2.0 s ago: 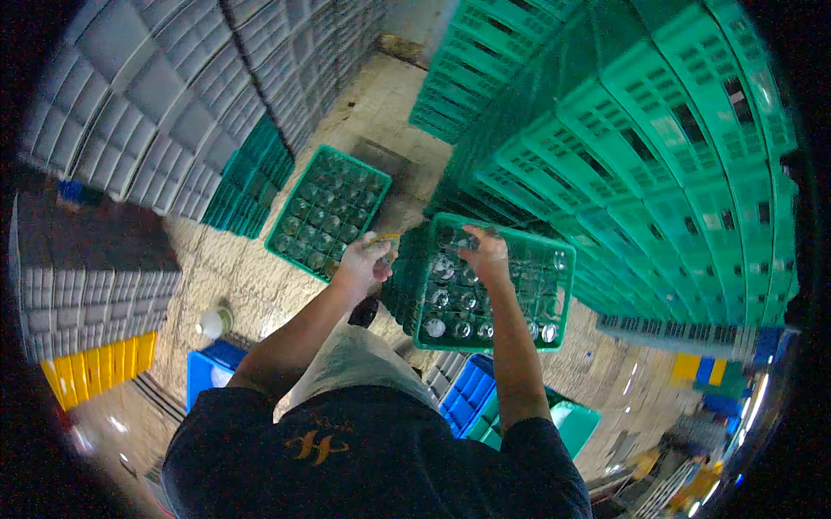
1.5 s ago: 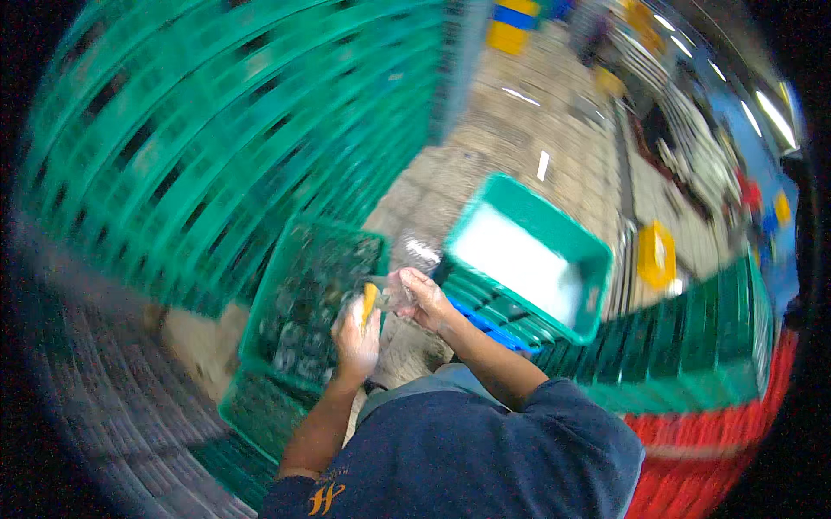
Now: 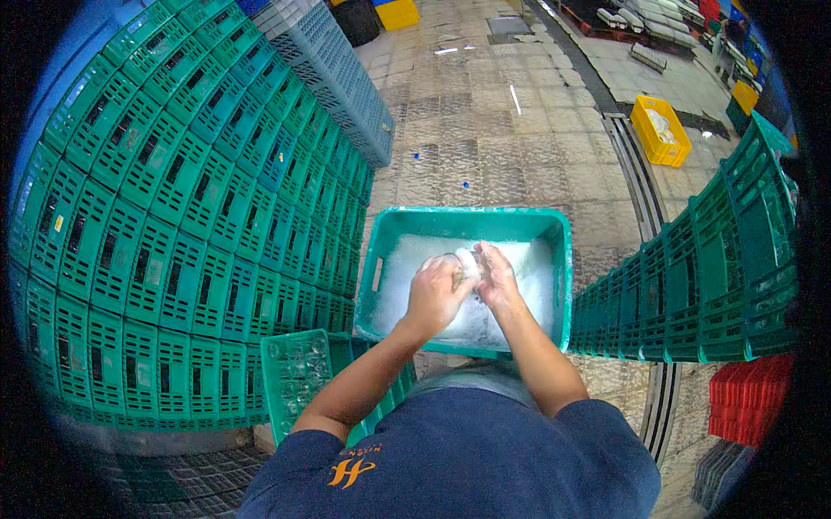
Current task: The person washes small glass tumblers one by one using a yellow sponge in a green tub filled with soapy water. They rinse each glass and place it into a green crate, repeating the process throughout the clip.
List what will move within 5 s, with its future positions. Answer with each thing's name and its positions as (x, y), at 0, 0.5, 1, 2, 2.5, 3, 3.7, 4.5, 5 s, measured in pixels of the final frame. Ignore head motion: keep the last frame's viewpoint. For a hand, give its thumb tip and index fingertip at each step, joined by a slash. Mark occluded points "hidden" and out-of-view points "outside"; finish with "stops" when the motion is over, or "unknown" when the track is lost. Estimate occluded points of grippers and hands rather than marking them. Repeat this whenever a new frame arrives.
yellow sponge: (464, 269) (404, 285) (430, 284) (493, 244) (471, 264) (450, 276) (469, 238) (501, 267) (439, 286)
clear glass tumbler: (467, 265) (510, 233) (530, 208) (490, 238) (470, 253) (456, 294) (482, 256) (499, 271) (469, 279)
left hand: (467, 280)/(462, 275) (393, 284)/(390, 277) (418, 287)/(414, 278) (495, 285)/(496, 251) (482, 286)/(486, 256) (432, 235)/(435, 252) (476, 263)/(479, 250) (490, 267)/(493, 260) (458, 286)/(442, 273)
right hand: (485, 242)/(482, 246) (537, 207)/(528, 209) (558, 199)/(535, 189) (506, 208)/(498, 211) (474, 223)/(470, 223) (452, 289)/(447, 275) (500, 235)/(473, 239) (500, 247)/(488, 252) (475, 267)/(460, 267)

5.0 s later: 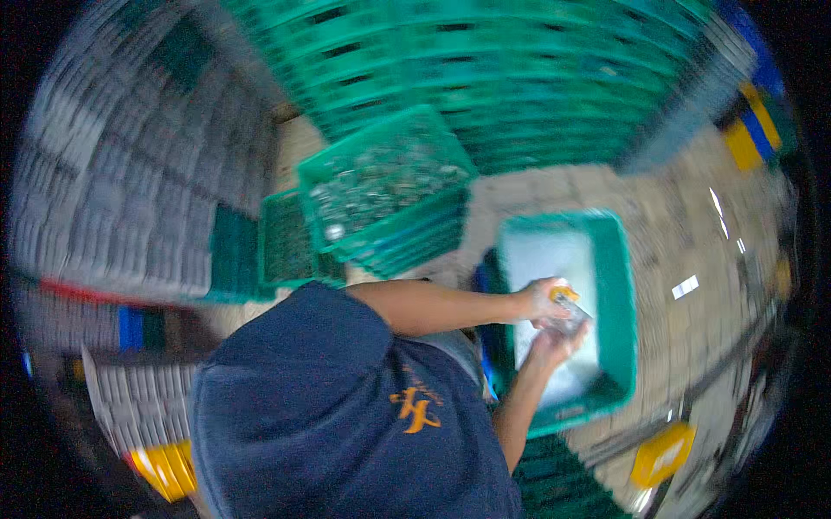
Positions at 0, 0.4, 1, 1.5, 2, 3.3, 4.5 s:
yellow sponge: (561, 295) (344, 201) (295, 231) (268, 249) (268, 201) hidden (579, 324)
clear glass tumbler: (566, 318) (384, 206) (327, 179) (326, 178) (326, 178) hidden hidden
clear glass tumbler: hidden (339, 165) (339, 165) (356, 169) (345, 162) (575, 399) (592, 314)
left hand: (567, 315)/(573, 294) (359, 200)/(363, 194) (322, 178)/(322, 171) (273, 245)/(274, 245) (270, 200)/(274, 200) (510, 348)/(511, 350) (567, 345)/(592, 337)
right hand: (583, 323)/(576, 306) (507, 282)/(512, 276) (362, 191)/(367, 179) (355, 179)/(348, 171) (350, 171)/(342, 153) (587, 424)/(583, 411) (622, 310)/(618, 304)

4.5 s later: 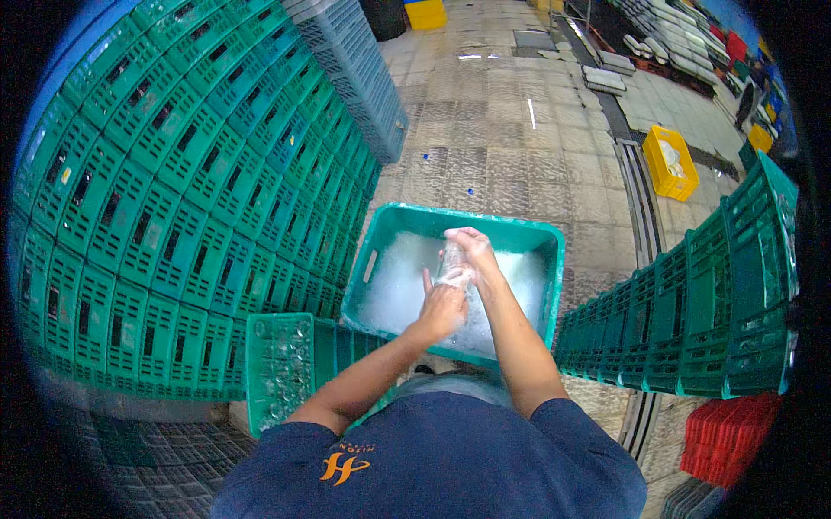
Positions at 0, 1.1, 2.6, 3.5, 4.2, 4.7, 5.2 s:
yellow sponge: (453, 276) (467, 250) (475, 273) (250, 413) (286, 439) (283, 473) (271, 411)
clear glass tumbler: (453, 259) (478, 259) (490, 273) (260, 405) (266, 398) (266, 398) hidden
clear glass tumbler: (283, 396) (283, 396) (283, 396) (283, 396) (285, 398) (290, 394) (306, 377)
left hand: (469, 294)/(472, 267) (470, 255)/(464, 245) (479, 277)/(475, 259) (257, 410)/(252, 410) (287, 438)/(287, 437) (284, 470)/(286, 468) (281, 407)/(281, 405)
right hand: (457, 229)/(455, 230) (495, 249)/(470, 248) (493, 252)/(488, 256) (414, 329)/(420, 326) (295, 402)/(279, 400) (296, 397)/(282, 392) (315, 367)/(311, 357)

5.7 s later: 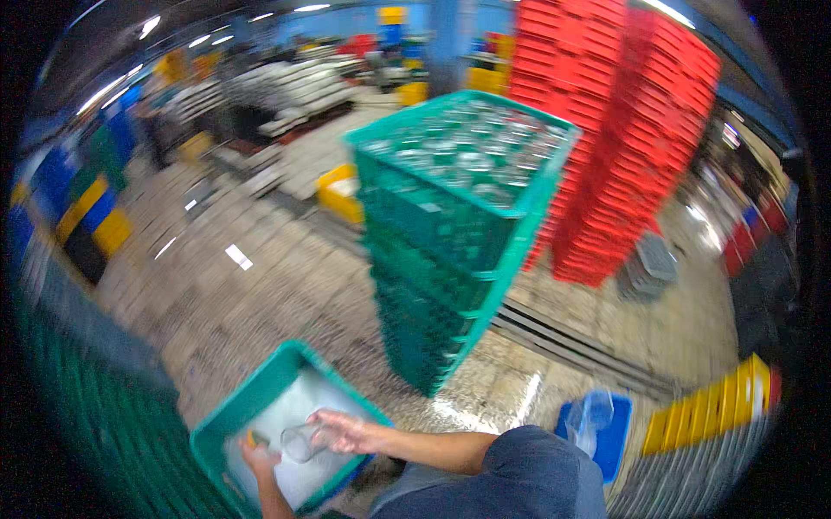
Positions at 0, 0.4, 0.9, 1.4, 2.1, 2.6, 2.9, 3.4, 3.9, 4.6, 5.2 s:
yellow sponge: (253, 440) (249, 442) (242, 446) (223, 434) (232, 448) (240, 438) (232, 442) (243, 436) (255, 429) (245, 510) hidden
clear glass tumbler: (306, 441) (344, 407) (256, 444) (231, 438) (231, 440) (255, 439) (246, 428) (253, 451) (260, 433) (249, 491) hidden
left hand: (267, 443)/(255, 436) (337, 434)/(336, 427) (248, 471)/(238, 444) (250, 468)/(226, 441) (250, 454)/(230, 438) (230, 441)/(224, 439) (230, 433)/(226, 428) (228, 428)/(232, 430) (256, 441)/(250, 432) (249, 504)/(239, 498) unknown
right hand: (319, 416)/(309, 422) (356, 379)/(344, 386) (255, 416)/(253, 420) (222, 416)/(220, 416) (219, 420)/(222, 419) (244, 426)/(241, 425) (249, 417)/(236, 425) (237, 427)/(234, 440) (248, 414)/(252, 425) (245, 472)/(244, 470) outside

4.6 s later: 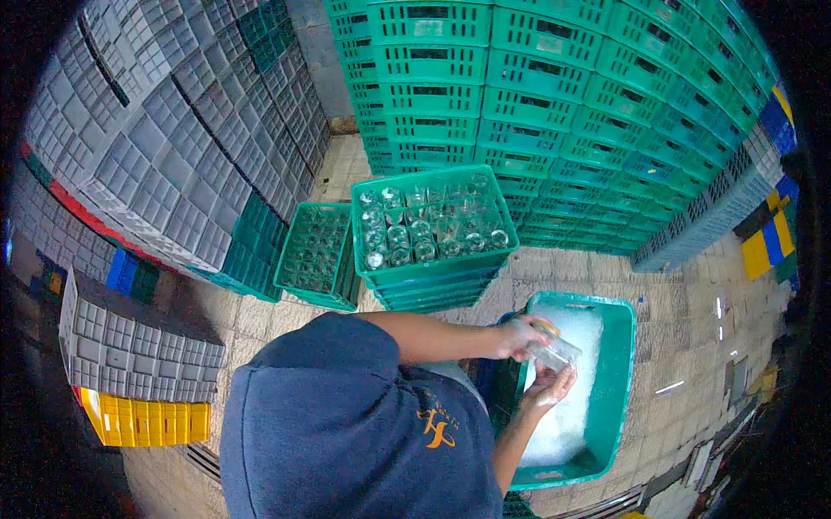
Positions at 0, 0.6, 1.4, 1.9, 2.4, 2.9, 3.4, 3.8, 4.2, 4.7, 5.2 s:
yellow sponge: (543, 328) (371, 195) (372, 207) (331, 222) (414, 249) (519, 337) (620, 420) (609, 443) (594, 422) (598, 420) (608, 398)
clear glass tumbler: (554, 352) (386, 208) (394, 231) stops
clear glass tumbler: (397, 235) (397, 235) (404, 246) (407, 243) (487, 306) (551, 459) (578, 458) (595, 418) (601, 420) (600, 410) (577, 411)
left hand: (547, 345)/(554, 331) (380, 205)/(375, 192) (379, 211)/(380, 208) (324, 214)/(331, 219) (412, 237)/(419, 238) (552, 376)/(556, 377) (610, 412)/(619, 410) (590, 437)/(608, 436) (565, 437)/(600, 429) (577, 447)/(606, 435) (631, 375)/(616, 385)
right hand: (572, 369)/(570, 360) (501, 305)/(505, 304) (398, 259)/(399, 242) (408, 252)/(409, 232) (510, 325)/(509, 305) (552, 486)/(553, 472) (578, 482)/(577, 470) (610, 439)/(610, 432) (625, 420)/(625, 414) (626, 409)/(623, 403) (589, 410)/(599, 398)

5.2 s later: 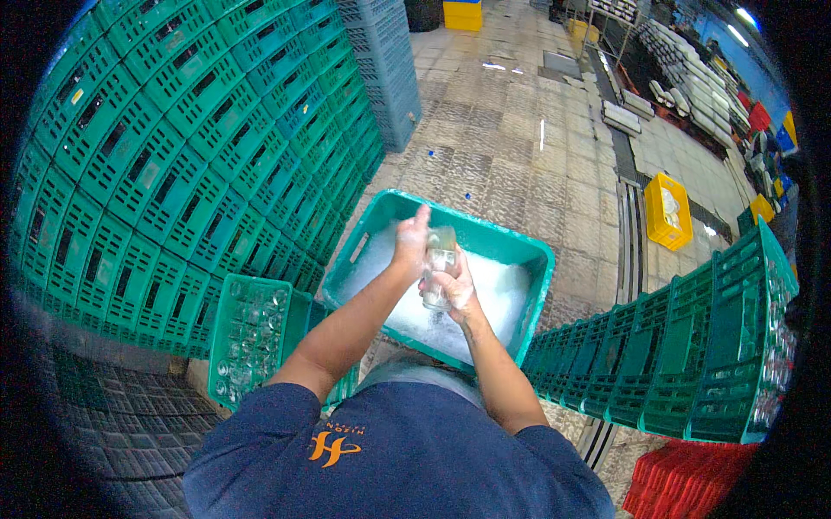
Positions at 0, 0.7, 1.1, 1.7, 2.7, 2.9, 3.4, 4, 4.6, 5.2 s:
yellow sponge: (441, 240) (469, 250) (464, 249) (458, 248) (231, 371) (228, 377) (240, 378) (233, 418) (303, 340) hidden
clear glass tumbler: (439, 278) (471, 260) (445, 277) (465, 271) (259, 359) (251, 374) (261, 373) (261, 373) hidden hidden
clear glass tumbler: (278, 372) (278, 372) (278, 372) (278, 372) (278, 372) (278, 372) (283, 375) (285, 373) (354, 322) (516, 316)
left hand: (425, 210)/(433, 227) (464, 262)/(468, 243) (460, 239)/(458, 238) (463, 267)/(467, 255) (247, 366)/(241, 360) (238, 374)/(232, 372) (244, 377)/(238, 372) (236, 413)/(237, 410) (310, 342)/(312, 330) (450, 340)/(453, 339)
right hand: (438, 268)/(440, 248) (497, 251)/(464, 242) (470, 254)/(453, 253) (489, 253)/(477, 251) (334, 312)/(336, 306) (304, 338)/(304, 332) (283, 385)/(280, 377) (284, 378)/(276, 371) (359, 303)/(353, 306) (547, 325)/(533, 322)

